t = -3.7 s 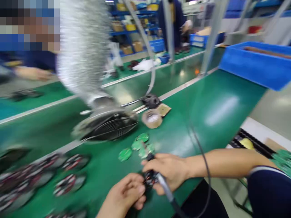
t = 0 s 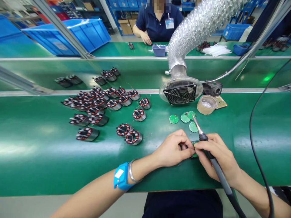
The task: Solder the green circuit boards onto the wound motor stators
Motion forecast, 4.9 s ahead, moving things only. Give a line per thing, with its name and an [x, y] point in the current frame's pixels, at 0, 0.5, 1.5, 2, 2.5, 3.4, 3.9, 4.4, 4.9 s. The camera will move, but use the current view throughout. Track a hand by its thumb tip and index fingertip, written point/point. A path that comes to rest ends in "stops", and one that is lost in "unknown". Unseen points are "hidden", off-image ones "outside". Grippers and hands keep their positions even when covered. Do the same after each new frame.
soldering iron: [215, 165] [236, 176] [223, 192] [222, 193] [228, 170] [222, 195] [222, 196] [218, 178] [214, 165]
left hand: [194, 153]/[192, 153] [191, 153]/[191, 156] [189, 152]/[190, 155] [189, 152]/[190, 154] [189, 153]/[190, 155] [190, 152]/[191, 155] [190, 152]/[192, 155] [190, 152]/[191, 155] [183, 154]/[188, 152]
right hand: [200, 150]/[194, 148] [220, 164]/[209, 151] [219, 182]/[208, 175] [218, 183]/[207, 175] [212, 153]/[204, 150] [217, 185]/[205, 176] [217, 186]/[206, 177] unknown

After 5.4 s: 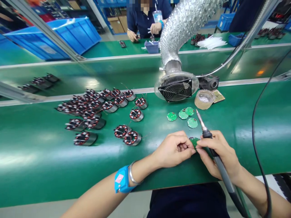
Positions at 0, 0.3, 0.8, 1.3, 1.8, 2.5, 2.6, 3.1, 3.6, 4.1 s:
soldering iron: [217, 160] [216, 169] [234, 186] [232, 185] [218, 162] [219, 149] [213, 153] [234, 167] [229, 179] [235, 167]
left hand: [195, 151]/[193, 152] [190, 151]/[190, 153] [190, 150]/[191, 154] [188, 150]/[191, 153] [185, 149]/[192, 149] [195, 147]/[191, 149] [193, 147]/[189, 148] [188, 145]/[188, 147] stops
right hand: [202, 149]/[198, 147] [206, 157]/[196, 152] [228, 180]/[215, 169] [229, 181]/[216, 172] [202, 152]/[196, 147] [202, 141]/[197, 135] [199, 142]/[191, 137] [217, 155]/[207, 142] [220, 169]/[209, 164] [224, 159]/[214, 152]

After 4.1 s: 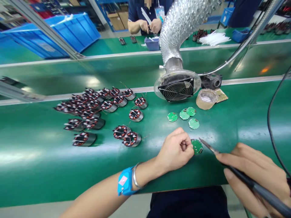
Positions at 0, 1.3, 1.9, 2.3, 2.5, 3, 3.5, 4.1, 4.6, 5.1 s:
soldering iron: [241, 176] [221, 163] [219, 153] [222, 153] [215, 157] [211, 160] [211, 161] [211, 166] [214, 160] [215, 163]
wound motor stator: [196, 148] [189, 149] [192, 151] [195, 150] [195, 151] [194, 154] [193, 153] [194, 151] stops
round green circuit board: [196, 146] [193, 149] [195, 150] [196, 149] [197, 152] [196, 153] [194, 153] [195, 151] stops
left hand: [188, 148]/[188, 151] [190, 157]/[192, 146] [191, 163]/[196, 145] [198, 161]/[198, 148] [196, 161]/[199, 144] [197, 161]/[197, 144] [194, 160]/[195, 143] [196, 162]/[195, 139] [187, 147]/[188, 149] [188, 148]/[186, 152]
right hand: [228, 165]/[217, 158] [202, 155]/[195, 150] [198, 159]/[199, 146] [201, 170]/[203, 144] [195, 166]/[199, 146] [195, 161]/[198, 147] [194, 161]/[198, 148] [197, 160]/[197, 146] [196, 159]/[200, 145] [198, 159]/[199, 149]

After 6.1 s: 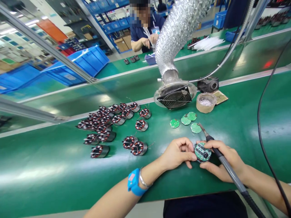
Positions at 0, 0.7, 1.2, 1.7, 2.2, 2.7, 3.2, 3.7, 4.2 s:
soldering iron: [225, 162] [223, 159] [220, 160] [226, 154] [226, 156] [228, 153] [217, 163] [216, 165] [213, 171]
wound motor stator: [201, 153] [199, 154] [197, 152] [198, 152] [198, 152] [199, 152] [198, 155] [197, 157] [200, 159]
round green circuit board: [203, 151] [200, 150] [200, 152] [202, 151] [201, 151] [200, 152] [199, 155] [198, 156] [200, 158]
left hand: [198, 157]/[192, 151] [202, 167]/[193, 148] [202, 163]/[195, 152] [200, 161]/[195, 153] [200, 160]/[195, 153] [207, 172]/[204, 150] [202, 162]/[204, 147] [202, 162]/[204, 148] [205, 166]/[204, 149]
right hand: [203, 163]/[205, 147] [209, 160]/[205, 152] [209, 156]/[199, 154] [206, 158]/[205, 148] [205, 158]/[204, 149] [205, 164]/[205, 144] [200, 162]/[203, 148] [200, 163]/[203, 151] [201, 163]/[198, 150]

